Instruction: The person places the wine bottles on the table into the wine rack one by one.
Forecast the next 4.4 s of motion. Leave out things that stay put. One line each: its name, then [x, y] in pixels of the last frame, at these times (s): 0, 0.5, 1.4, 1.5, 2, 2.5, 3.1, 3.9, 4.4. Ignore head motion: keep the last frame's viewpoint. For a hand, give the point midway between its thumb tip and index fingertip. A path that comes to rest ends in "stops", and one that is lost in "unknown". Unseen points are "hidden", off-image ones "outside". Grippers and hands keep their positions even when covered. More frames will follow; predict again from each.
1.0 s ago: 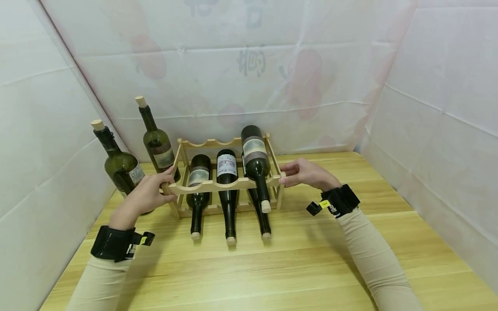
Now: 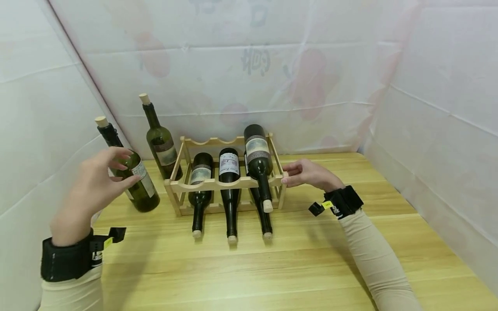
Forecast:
green wine bottle with white and blue label: [128, 169] [128, 169] [128, 171] [127, 172] [126, 174] [125, 177] [122, 168] [149, 137] [176, 130]
left hand: [134, 168] [108, 154] [117, 148] [117, 148] [116, 152] [115, 157] [112, 149] [150, 121] [180, 123]

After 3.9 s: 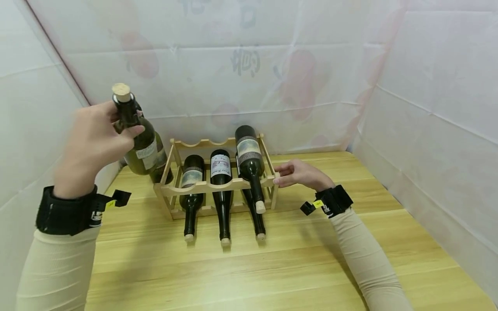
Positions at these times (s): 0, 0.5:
green wine bottle with white and blue label: [137, 140] [166, 133]
left hand: [138, 123] [170, 125]

